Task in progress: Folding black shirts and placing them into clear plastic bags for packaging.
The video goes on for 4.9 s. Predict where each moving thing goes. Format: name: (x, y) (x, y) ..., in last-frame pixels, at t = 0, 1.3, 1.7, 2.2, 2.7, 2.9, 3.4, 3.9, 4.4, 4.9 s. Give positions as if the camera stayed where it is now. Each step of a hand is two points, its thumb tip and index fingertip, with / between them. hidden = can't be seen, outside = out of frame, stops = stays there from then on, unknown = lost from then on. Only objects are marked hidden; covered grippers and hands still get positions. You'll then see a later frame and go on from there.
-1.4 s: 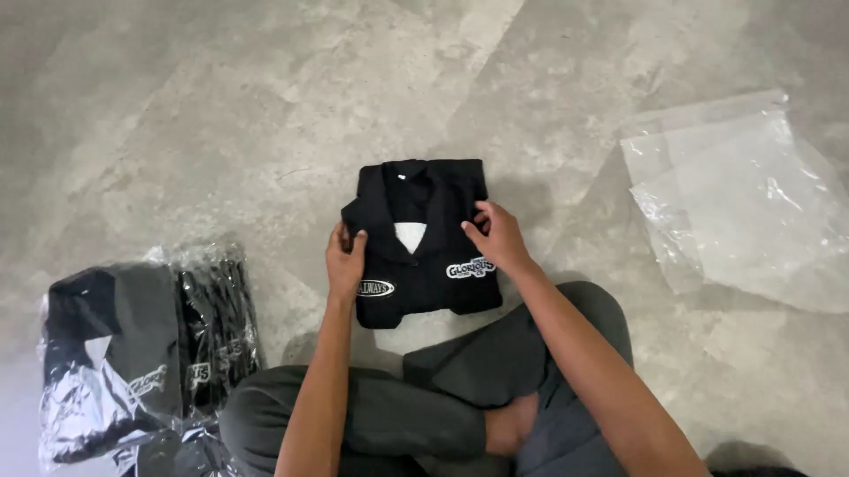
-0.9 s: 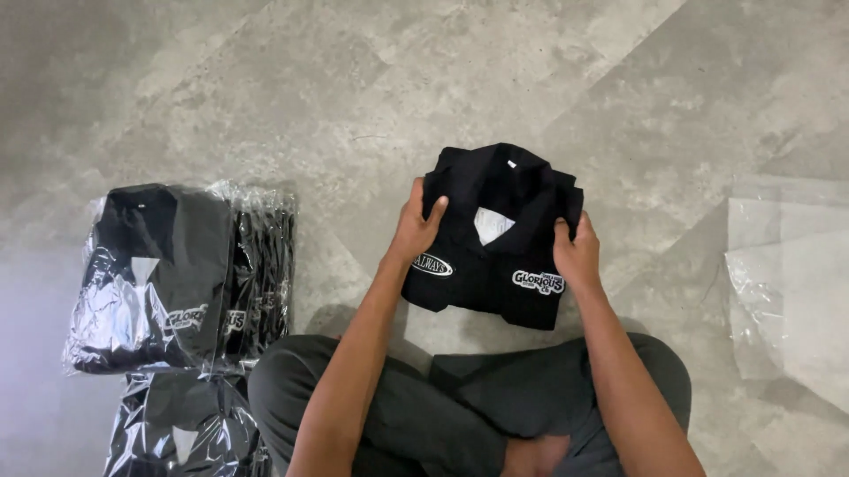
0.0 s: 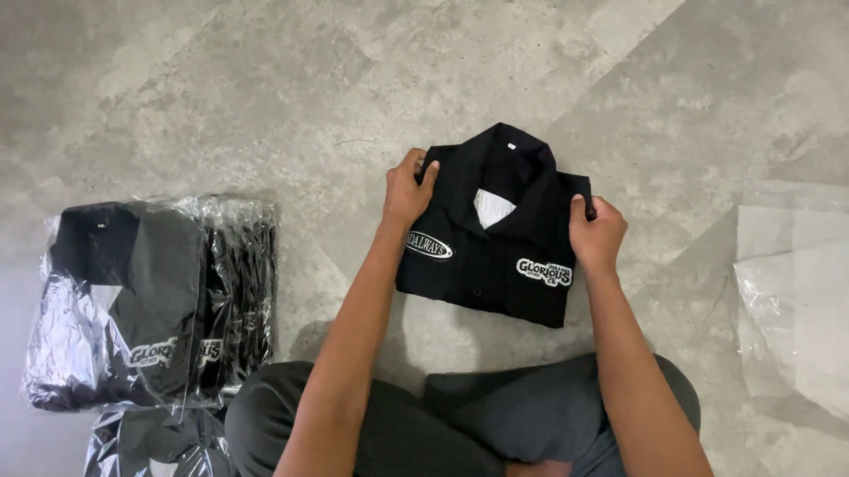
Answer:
folded black shirt with white logos: (491, 228) (505, 242) (507, 260) (507, 260) (507, 260) (507, 260) (507, 260) (499, 241) (526, 235) (549, 238)
clear plastic bag: (799, 318) (799, 318) (799, 318) outside outside (737, 315) (516, 234) (432, 257) (403, 261) (426, 263)
left hand: (432, 162)/(430, 164) (484, 219)/(489, 183) (677, 313)/(691, 288) (708, 351)/(729, 320) (719, 279)/(734, 297) (662, 256)/(660, 248) (458, 206)/(466, 202) (380, 220)/(372, 230) (357, 222)/(352, 223) (397, 215)/(380, 220)
right hand: (580, 197)/(577, 217) (543, 238)/(569, 192) (697, 295)/(714, 270) (807, 352)/(816, 349) (762, 321)/(764, 316) (705, 287)/(685, 267) (585, 252)/(587, 230) (536, 241)/(573, 236) (562, 239)/(608, 216) (492, 266)/(497, 252)

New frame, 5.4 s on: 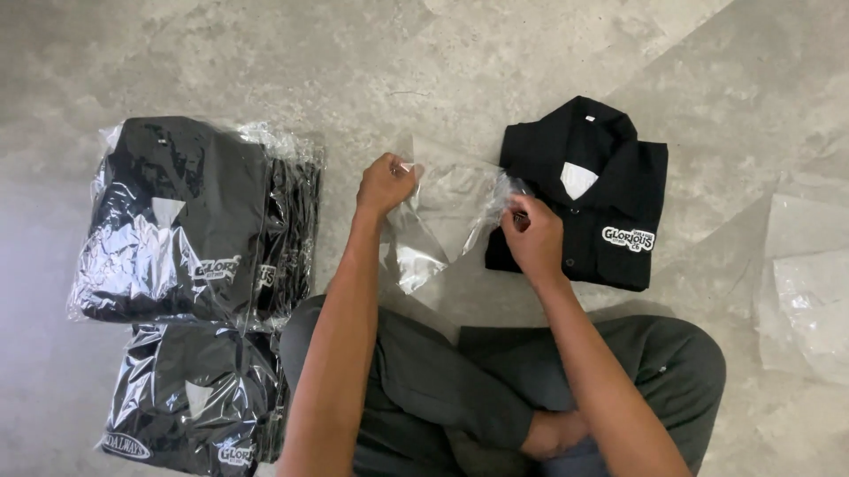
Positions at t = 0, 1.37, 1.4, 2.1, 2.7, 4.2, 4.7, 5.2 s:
folded black shirt with white logos: (578, 201) (578, 201) (578, 201) (578, 201) (578, 201) (579, 199) (632, 151) (639, 158)
clear plastic bag: (444, 215) (439, 202) (439, 202) (416, 190) (399, 216) (414, 198) stops
left hand: (420, 168)/(404, 169) (437, 195)/(431, 194) (437, 195)/(431, 195) (426, 169)/(427, 177) (490, 200)/(476, 186) (468, 226)/(463, 190) stops
right hand: (506, 210)/(509, 198) (523, 205)/(523, 207) (523, 205)/(523, 207) (475, 217)/(502, 179) (500, 197)/(494, 200) (602, 211)/(624, 193) (661, 192)/(664, 185) (691, 195)/(672, 219)

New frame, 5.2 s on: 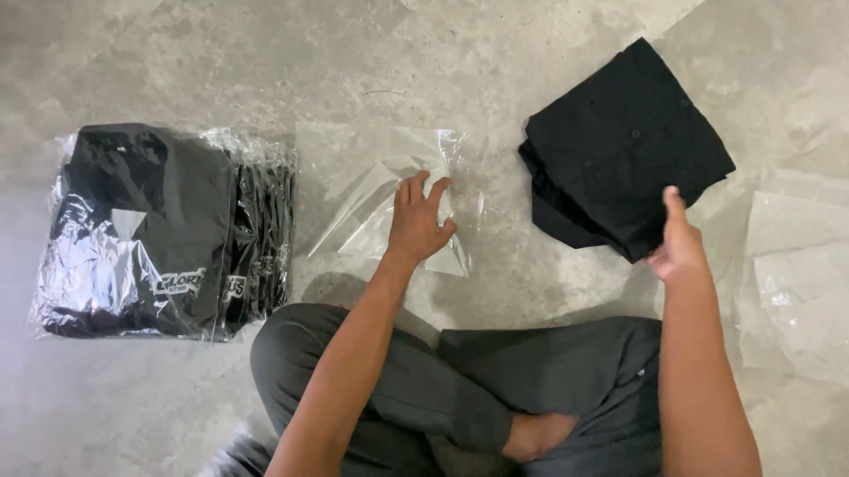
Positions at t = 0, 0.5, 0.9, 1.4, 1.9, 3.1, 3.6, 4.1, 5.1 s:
folded black shirt with white logos: (624, 152) (620, 158) (620, 202) (614, 199) (608, 187) (579, 217) (619, 194) (592, 232) (571, 236)
clear plastic bag: (390, 196) (394, 189) (419, 211) (420, 186) (422, 188) (432, 171) (435, 161) (422, 145) (413, 157)
left hand: (447, 221)/(446, 181) (454, 223)/(448, 192) (456, 226)/(467, 198) (449, 212)/(450, 179) (588, 226)/(597, 195) (460, 260)/(456, 233) (461, 235)/(458, 231) (463, 225)/(459, 221) (486, 231)/(469, 204)
right hand: (675, 189)/(657, 211) (644, 210)/(669, 169) (675, 229)/(682, 171) (659, 215)/(668, 173) (654, 205)/(660, 148) (562, 256)/(592, 189) (637, 213)/(642, 166) (593, 288)/(593, 261) (545, 269)/(572, 236)

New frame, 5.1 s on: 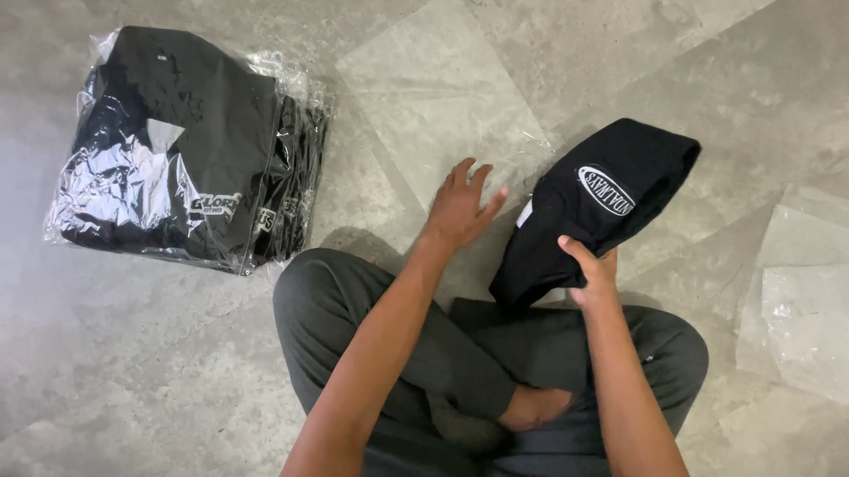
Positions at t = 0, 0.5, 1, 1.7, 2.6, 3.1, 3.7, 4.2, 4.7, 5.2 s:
folded black shirt with white logos: (592, 209) (536, 210) (519, 196) (521, 184) (522, 210) (532, 218) (542, 219) (545, 218) (535, 215) (533, 218)
clear plastic bag: (444, 109) (456, 88) (444, 77) (425, 79) (399, 89) (410, 93) (405, 92) (407, 85) (398, 82) (418, 87)
left hand: (505, 195)/(489, 168) (477, 189)/(475, 178) (467, 126)/(468, 130) (472, 119)/(474, 117) (468, 146)/(466, 137) (476, 133)/(476, 124) (477, 142)/(476, 132) (503, 146)/(491, 136) (476, 141)/(467, 134) (503, 158)/(497, 151)
right hand: (555, 240)/(583, 214) (537, 251)/(555, 194) (533, 244)/(550, 185) (528, 230)/(549, 167) (523, 236)/(502, 174) (526, 215)/(489, 177) (526, 218)/(492, 182) (520, 221)/(489, 181) stops

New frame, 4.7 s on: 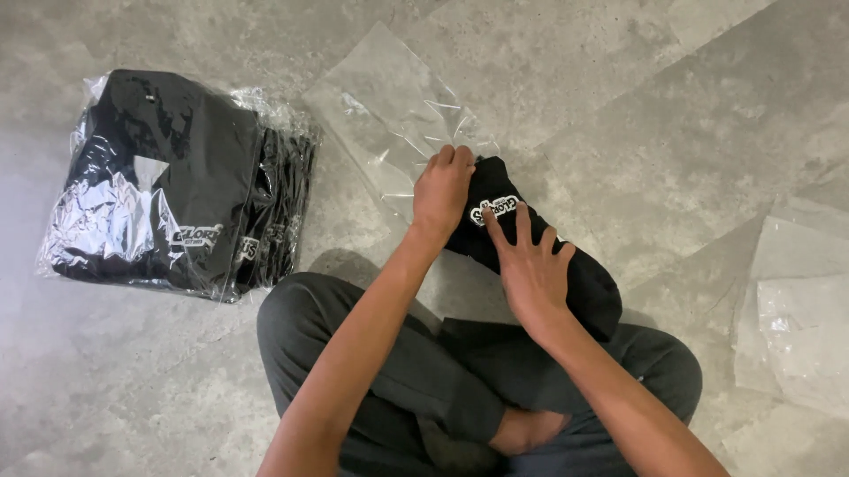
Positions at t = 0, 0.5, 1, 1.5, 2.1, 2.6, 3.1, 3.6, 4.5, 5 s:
folded black shirt with white logos: (533, 244) (532, 246) (517, 252) (507, 236) (502, 217) (497, 205) (493, 209) (497, 197) (492, 203) (505, 183)
clear plastic bag: (395, 119) (412, 125) (421, 128) (474, 103) (458, 111) (432, 107) (431, 107) (448, 98) (459, 107) (495, 125)
left hand: (474, 172)/(464, 166) (499, 189)/(492, 182) (489, 183)/(491, 175) (419, 199)/(390, 189) (442, 214)/(435, 194) (463, 221)/(424, 192) (512, 169)/(518, 177) (476, 223)/(423, 201) (456, 215)/(453, 205) (447, 225)/(449, 215)
right hand: (520, 255)/(486, 209) (519, 256)/(489, 210) (498, 247)/(476, 223) (512, 272)/(507, 206) (510, 249)/(526, 194) (497, 234)/(518, 200) (495, 239)/(511, 215) (504, 231)/(528, 196) (487, 219)/(499, 215) (495, 202)/(511, 188)

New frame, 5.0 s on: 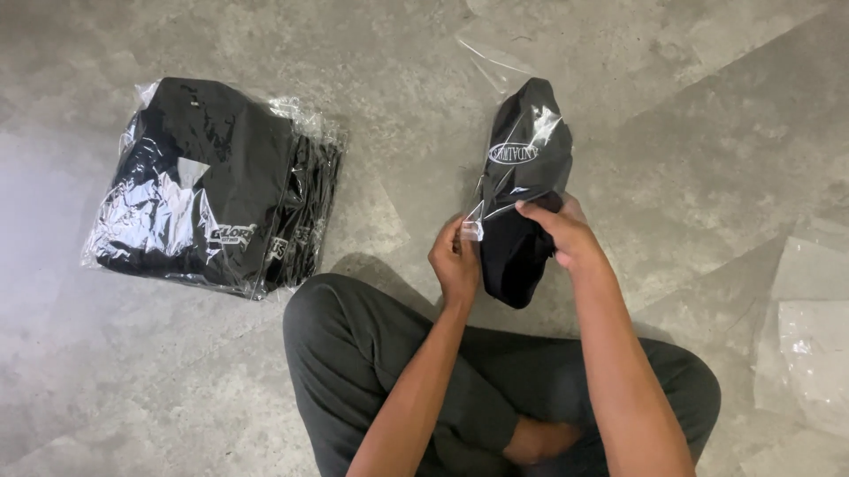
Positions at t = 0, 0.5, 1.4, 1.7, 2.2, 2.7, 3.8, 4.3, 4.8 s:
folded black shirt with white logos: (523, 188) (532, 161) (512, 155) (521, 157) (520, 158) (523, 154) (521, 135) (521, 141) (520, 133)
clear plastic bag: (515, 133) (537, 147) (515, 143) (521, 145) (519, 161) (521, 155) (519, 133) (520, 145) (521, 145)
left hand: (465, 226)/(468, 216) (494, 238)/(499, 236) (482, 229)/(480, 209) (483, 236)/(489, 217) (477, 240)/(489, 225) (481, 244)/(478, 227) (534, 209)/(510, 165) (588, 204)/(594, 205) (592, 204)/(594, 205)
right hand: (513, 206)/(528, 194) (520, 176)/(551, 160) (532, 172)/(535, 141) (521, 168)/(538, 142) (488, 152)/(521, 93) (492, 126)/(519, 93) (501, 123)/(529, 93) (483, 130)/(529, 76) (475, 124)/(517, 65)

